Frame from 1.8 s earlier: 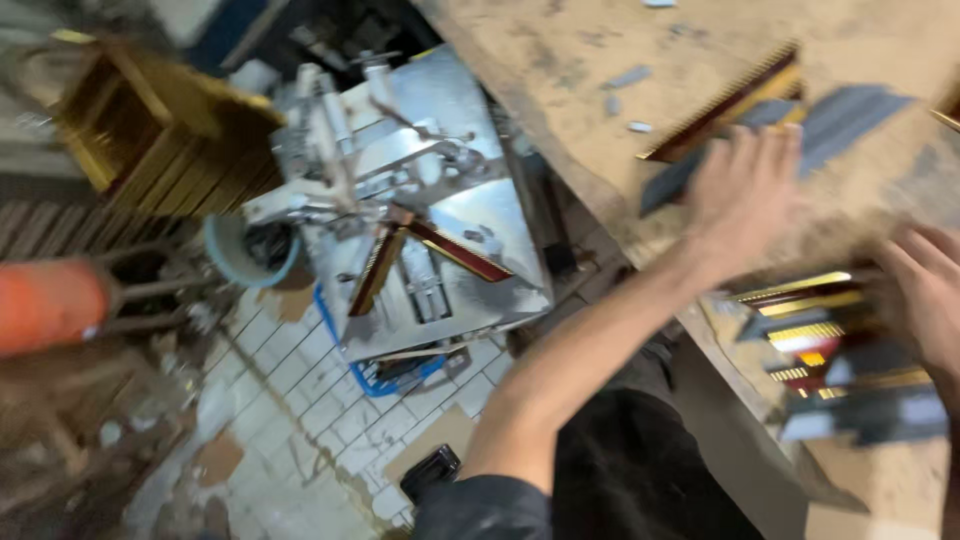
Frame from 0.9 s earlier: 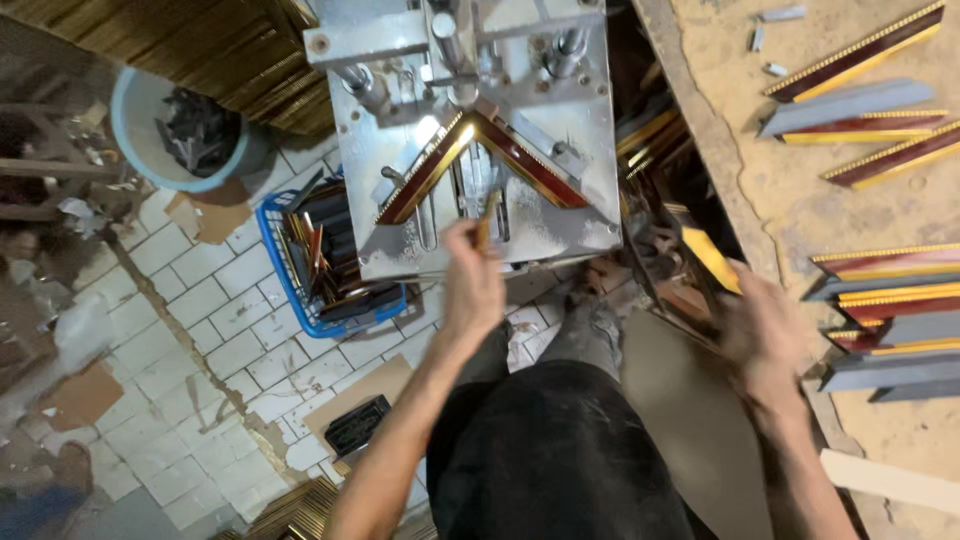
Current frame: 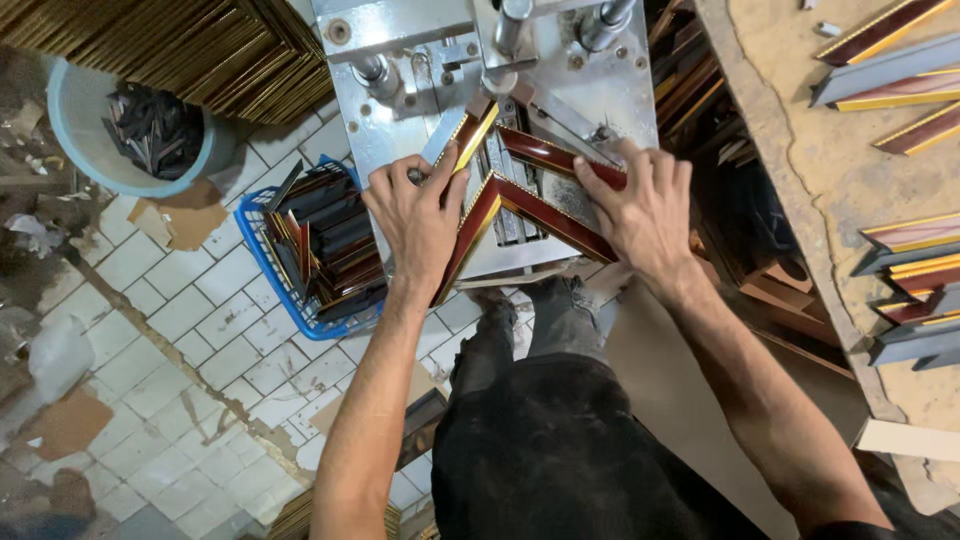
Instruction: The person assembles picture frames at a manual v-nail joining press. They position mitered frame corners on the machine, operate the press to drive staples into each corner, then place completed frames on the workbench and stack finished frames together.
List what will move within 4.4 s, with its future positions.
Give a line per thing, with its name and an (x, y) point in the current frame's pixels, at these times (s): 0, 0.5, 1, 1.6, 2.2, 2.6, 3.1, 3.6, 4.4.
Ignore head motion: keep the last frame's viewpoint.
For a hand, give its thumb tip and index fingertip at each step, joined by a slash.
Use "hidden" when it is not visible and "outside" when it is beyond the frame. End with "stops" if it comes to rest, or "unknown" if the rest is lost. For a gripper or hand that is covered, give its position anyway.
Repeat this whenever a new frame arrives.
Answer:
red and gold picture frame assembly: (502, 202) (502, 202) (502, 202) (502, 202) (537, 248) (494, 251) (520, 208) (518, 210) (476, 236)
red and gold molding strip: (466, 139) (466, 156) (467, 149) (469, 140) (479, 165) (536, 175) hidden hidden hidden
red and gold molding strip: (558, 159) (551, 145) (543, 137) (545, 128) (562, 158) (614, 273) hidden hidden hidden
left hand: (466, 173)/(455, 144) (469, 187)/(458, 161) (471, 179)/(459, 153) (509, 197)/(497, 158) (519, 231)/(543, 214) (486, 252)/(496, 229) (473, 185)/(454, 161) (472, 186)/(453, 170) (445, 348)/(455, 341)
right hand: (586, 195)/(578, 165) (567, 178)/(566, 150) (559, 163)/(554, 138) (552, 156)/(569, 138) (555, 195)/(557, 166) (582, 198)/(567, 166) (561, 177)/(564, 152) (558, 174)/(559, 150) (583, 189)/(595, 129)

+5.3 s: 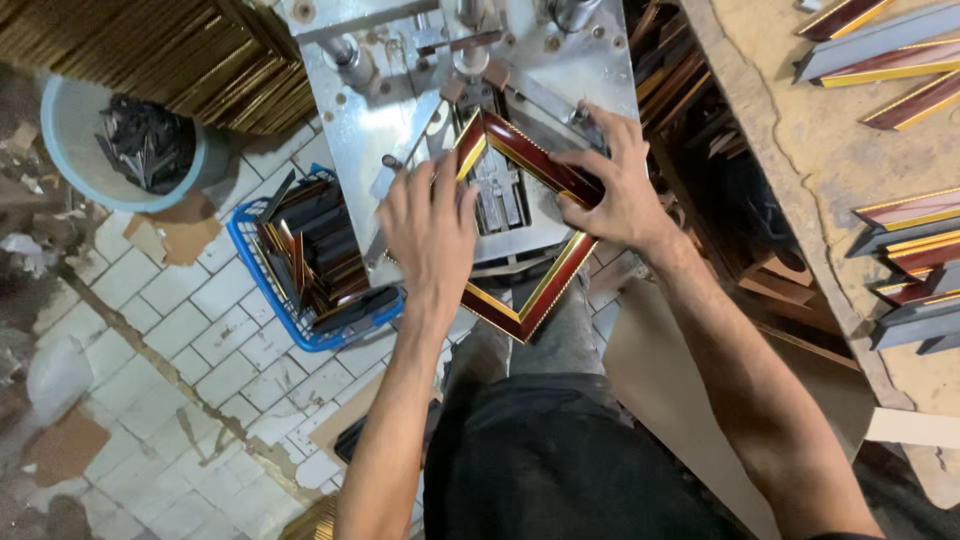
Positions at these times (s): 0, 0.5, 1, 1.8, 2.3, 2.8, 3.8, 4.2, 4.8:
red and gold picture frame assembly: (502, 222) (501, 199) (492, 195) outside outside stops
gray-backed red and gold molding strip: (878, 40) (878, 40) (878, 40) (878, 40) (877, 59) (484, 191) (442, 123) (441, 119) (465, 146)
red and gold molding strip: (893, 63) (893, 63) (893, 63) (893, 63) (901, 58) (746, 146) (521, 118) (519, 114) (530, 135)
red and gold molding strip: (912, 102) (912, 102) (912, 102) (912, 102) (895, 109) (876, 60) stops
left hand: (479, 177)/(450, 143) (450, 180)/(430, 155) (430, 179)/(385, 159) (757, 159)/(765, 116) (784, 99)/(794, 62) (451, 240)/(437, 218) (444, 179)/(432, 152) (440, 180)/(427, 156) (398, 181)/(381, 163)
right hand: (559, 203)/(554, 151) (542, 157)/(542, 130) (532, 151)/(535, 112) outside (876, 141)/(887, 89) (784, 184)/(805, 157) (538, 153)/(533, 121) (529, 149)/(528, 116) (788, 101)/(796, 35)

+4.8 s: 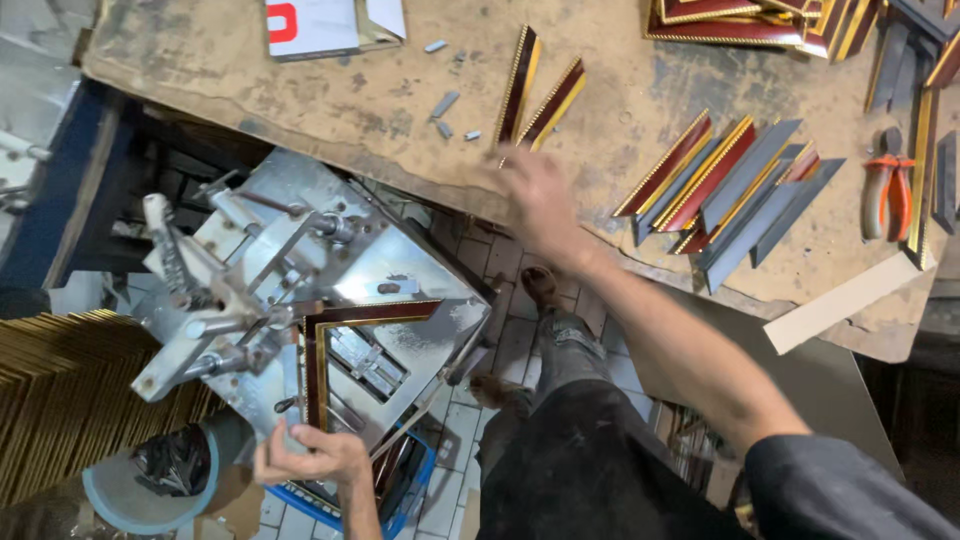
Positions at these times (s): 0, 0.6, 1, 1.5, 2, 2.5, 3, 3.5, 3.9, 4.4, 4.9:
gray-backed red and gold molding strip: (314, 375) (329, 337) (329, 337) (332, 430) (317, 417) (317, 417) (317, 417) (330, 481) hidden hidden hidden
red and gold molding strip: (375, 314) (370, 316) (370, 316) (383, 345) (401, 353) (401, 353) (401, 353) (413, 392) hidden hidden hidden
red and gold molding strip: (518, 87) (524, 78) (296, 339) (291, 377) (305, 353) (311, 349) (298, 355) (360, 354) hidden hidden hidden
red and gold molding strip: (550, 108) (753, 103) (433, 304) (394, 353) (364, 298) (366, 298) (367, 283) (487, 340) hidden hidden hidden
red and gold picture frame: hidden hidden hidden hidden hidden hidden hidden hidden (388, 355) (385, 359) (405, 389)
left hand: (304, 412)/(288, 406) (520, 129)/(503, 128) (329, 365)/(293, 364) (323, 417)/(307, 412) (341, 363)/(318, 354) (344, 359)/(324, 353) (359, 339)/(329, 327) (400, 406)/(393, 387) (345, 359)/(321, 354) (342, 357)/(319, 355) (439, 464)/(440, 451)
right hand: (507, 186)/(470, 159) (770, 120)/(755, 133) (502, 305)/(486, 283) (431, 351)/(409, 339) (395, 312)/(373, 297) (387, 309)/(372, 293) (388, 295)/(381, 280) (430, 328)/(397, 320) (393, 307)/(381, 289) (386, 309)/(371, 292) (363, 371)/(340, 351)

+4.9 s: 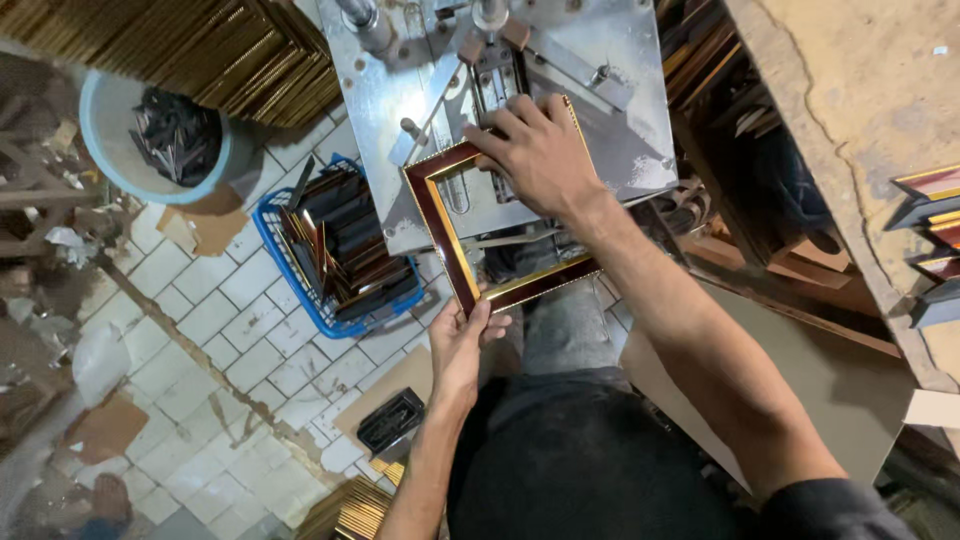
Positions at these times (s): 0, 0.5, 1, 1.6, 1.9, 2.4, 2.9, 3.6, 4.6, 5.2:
red and gold picture frame: (506, 218) (523, 194) (520, 179) (511, 181) (512, 165) (514, 230) outside outside hidden hidden
left hand: (482, 308)/(485, 298) (481, 187)/(454, 147) (468, 157)/(450, 134) (466, 164)/(448, 150) (445, 135)/(399, 120) (466, 242)/(448, 239) (573, 164)/(555, 134) (566, 149)/(552, 142) outside outside
right hand: (489, 168)/(481, 129) (584, 202)/(610, 196) (550, 133)/(552, 102) (542, 135)/(543, 101) (538, 101)/(547, 59) (562, 336)/(559, 294) outside outside outside outside

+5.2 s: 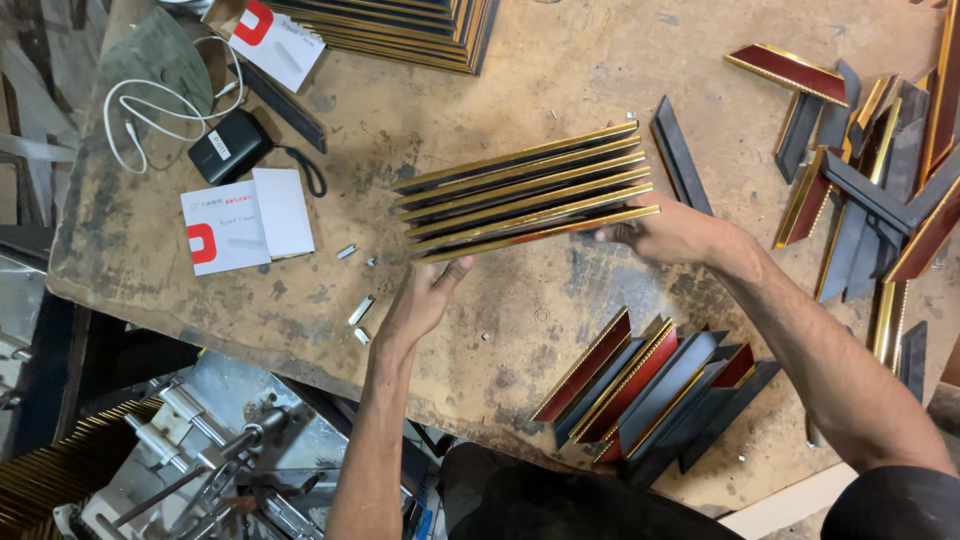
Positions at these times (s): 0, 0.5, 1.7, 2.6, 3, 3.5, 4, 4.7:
bunch of red and gold picture frames: (525, 192) (537, 207) outside outside outside hidden hidden hidden
left hand: (470, 261)/(466, 230) (463, 261)/(461, 244) outside outside (201, 141)/(194, 119) (431, 412)/(428, 401) (406, 505)/(398, 491) outside/(428, 534)
right hand: (598, 245)/(577, 225) (627, 241)/(594, 221) outside outside (779, 106)/(761, 121) (623, 323)/(615, 320) (507, 408)/(498, 402) (736, 500)/(728, 468)

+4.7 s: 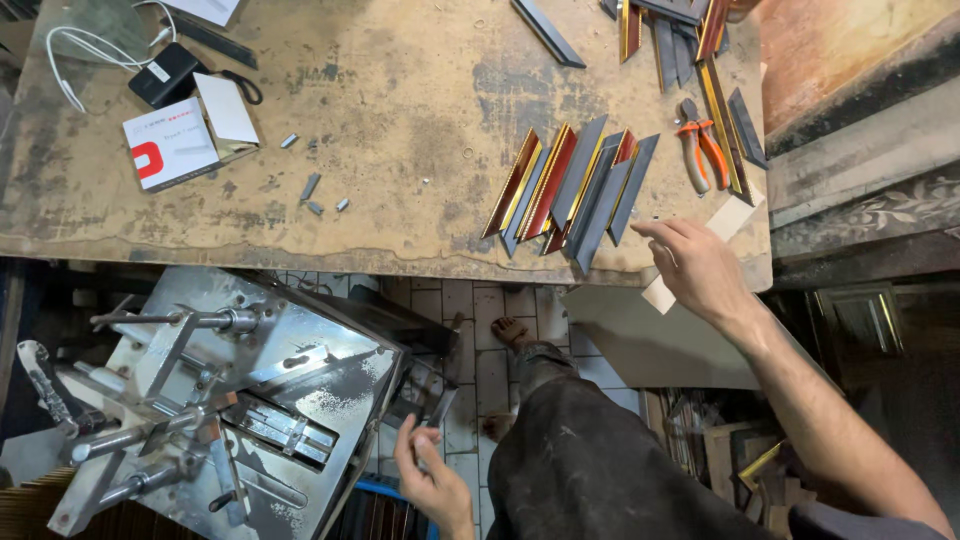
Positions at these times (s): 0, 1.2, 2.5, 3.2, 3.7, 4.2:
red and gold molding strip: (511, 183) (277, 476) (241, 432) (237, 464) stops
red and gold molding strip: hidden (376, 355) (280, 378) stops
red and gold molding strip: hidden hidden hidden (514, 209) (500, 201) (284, 513)
red and gold molding strip: hidden hidden hidden hidden (561, 213) (344, 379)
left hand: (424, 431)/(414, 412) (319, 502)/(292, 502) (272, 442)/(250, 442) (393, 357)/(381, 341) (494, 255)/(485, 246) (335, 516)/(331, 507)
right hand: (651, 248)/(637, 227) (420, 352)/(395, 334) (306, 382)/(293, 371) (532, 201)/(500, 192) (607, 202)/(572, 187) (400, 342)/(356, 339)

